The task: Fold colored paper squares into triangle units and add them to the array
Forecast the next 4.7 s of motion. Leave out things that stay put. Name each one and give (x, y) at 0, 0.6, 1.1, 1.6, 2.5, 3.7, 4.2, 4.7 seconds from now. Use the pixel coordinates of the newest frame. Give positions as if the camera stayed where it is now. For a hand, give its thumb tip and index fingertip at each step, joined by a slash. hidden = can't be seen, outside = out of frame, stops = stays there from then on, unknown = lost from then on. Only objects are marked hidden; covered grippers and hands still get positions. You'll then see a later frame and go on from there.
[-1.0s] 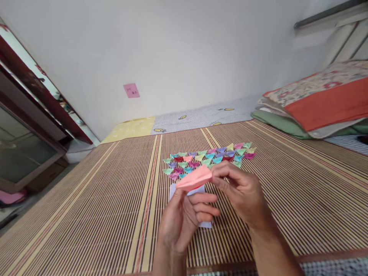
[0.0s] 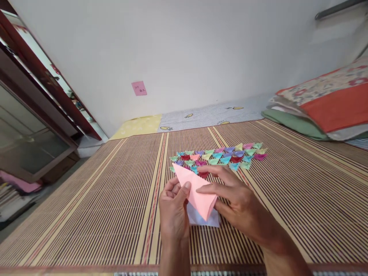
pink origami paper: (197, 192) (195, 179) (198, 182) (198, 184) (198, 185) (213, 178) (208, 181) (198, 180)
left hand: (192, 180)/(183, 177) (198, 182)/(190, 179) (200, 182)/(194, 177) (204, 182)/(202, 182) (203, 181)/(199, 178) (214, 187)/(214, 197) (206, 184)/(209, 189) (199, 182)/(201, 184)
right hand: (212, 193)/(196, 193) (209, 182)/(213, 191) (212, 181)/(217, 192) (211, 181)/(215, 190) (209, 181)/(214, 188) (219, 172)/(221, 183) (215, 174)/(218, 185) (207, 183)/(222, 197)

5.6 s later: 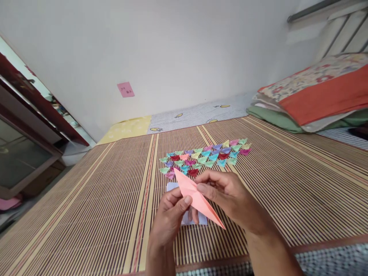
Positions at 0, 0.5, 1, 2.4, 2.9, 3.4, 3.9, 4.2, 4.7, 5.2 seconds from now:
pink origami paper: (195, 196) (195, 195) (202, 198) (181, 192) (185, 192) (187, 193) (188, 194) (179, 189) (172, 186) (176, 187)
left hand: (193, 195)/(201, 202) (191, 197)/(194, 202) (188, 193)/(188, 201) (180, 182)/(182, 179) (186, 186)/(186, 181) (182, 184)/(185, 187) (186, 187)/(187, 187) (180, 184)/(182, 180) (171, 182)/(171, 175) (173, 181)/(176, 177)
right hand: (196, 185)/(194, 192) (197, 189)/(194, 195) (195, 196)/(197, 199) (195, 178)/(184, 172) (188, 182)/(193, 190) (188, 183)/(192, 192) (188, 184)/(193, 192) (184, 187)/(195, 197) (190, 185)/(195, 193) (181, 190)/(188, 193)

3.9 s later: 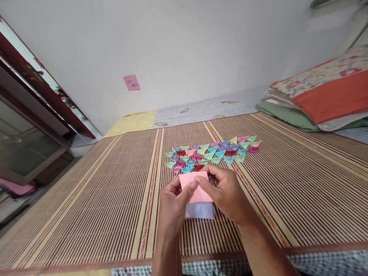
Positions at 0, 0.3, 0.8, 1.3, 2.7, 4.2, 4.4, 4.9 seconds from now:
pink origami paper: (196, 188) (187, 182) (180, 179) (184, 180) (198, 199) (183, 194) stops
left hand: (195, 180)/(195, 181) (189, 177)/(189, 174) (180, 175)/(178, 169) (181, 175)/(183, 171) (197, 191)/(206, 193) (180, 178)/(189, 183) (180, 178)/(189, 183) (179, 177)/(183, 190)
right hand: (197, 178)/(201, 186) (193, 181)/(203, 191) (199, 179)/(203, 187) (189, 183)/(196, 187) (193, 180)/(197, 189) (189, 200)/(186, 199) (189, 196)/(188, 202) (185, 202)/(182, 202)

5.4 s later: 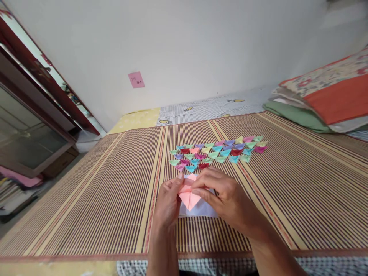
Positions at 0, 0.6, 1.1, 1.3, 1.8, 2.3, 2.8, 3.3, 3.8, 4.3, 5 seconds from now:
pink origami paper: (189, 192) (195, 191) (194, 190) (194, 191) (195, 192) (196, 191) (196, 192) (198, 192) (199, 193) (201, 190) (196, 193)
left hand: (186, 173)/(194, 186) (198, 182)/(192, 192) (199, 182)/(187, 193) (198, 181)/(185, 192) (198, 180)/(186, 189) (197, 180)/(193, 185) (196, 178)/(194, 190) (197, 178)/(196, 190) (196, 177)/(197, 193) (200, 181)/(195, 194) (203, 187)/(195, 193)
right hand: (192, 187)/(193, 195) (200, 179)/(206, 189) (200, 178)/(205, 189) (199, 179)/(204, 190) (200, 178)/(207, 188) (200, 178)/(209, 190) (198, 177)/(205, 186) (198, 175)/(207, 187) (198, 176)/(199, 180) (202, 171)/(204, 182) (198, 176)/(201, 186)

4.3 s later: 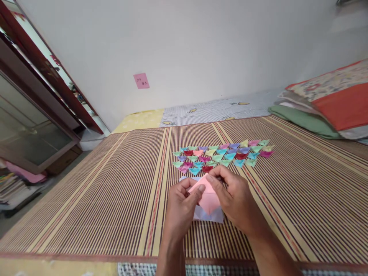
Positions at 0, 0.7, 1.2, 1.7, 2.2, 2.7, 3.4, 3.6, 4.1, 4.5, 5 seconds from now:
pink origami paper: (208, 193) (202, 197) (198, 190) (197, 190) (205, 198) (208, 197) (207, 196) (206, 196) (198, 193) (195, 192) (201, 198)
left hand: (207, 184)/(200, 197) (209, 191)/(201, 196) (196, 181)/(195, 187) (194, 180)/(194, 188) (211, 191)/(204, 201) (190, 179)/(194, 200) (196, 182)/(194, 199) (195, 182)/(195, 198) (199, 186)/(194, 197) (196, 184)/(192, 192) (198, 186)/(192, 195)
right hand: (209, 174)/(211, 185) (204, 179)/(207, 189) (199, 184)/(206, 194) (206, 181)/(213, 194) (204, 182)/(209, 192) (208, 177)/(214, 188) (207, 176)/(211, 187) (206, 176)/(212, 188) (205, 178)/(208, 192) (199, 184)/(205, 194) (205, 180)/(215, 196)

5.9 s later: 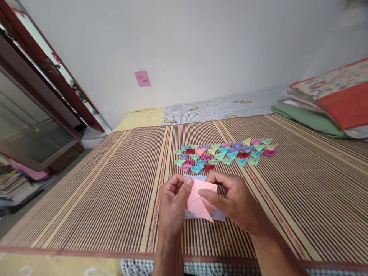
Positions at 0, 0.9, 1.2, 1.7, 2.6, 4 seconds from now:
pink origami paper: (201, 198) (203, 184) (192, 172) (215, 168) (199, 178) (198, 176)
left hand: (192, 178)/(190, 188) (186, 177)/(186, 188) (178, 174)/(178, 181) (207, 178)/(207, 185) (198, 180)/(197, 179) (196, 176)/(193, 185)
right hand: (200, 188)/(212, 198) (228, 163)/(219, 168) (208, 175)/(203, 160) (211, 172)/(210, 176) (207, 178)/(204, 181) (205, 176)/(209, 187)

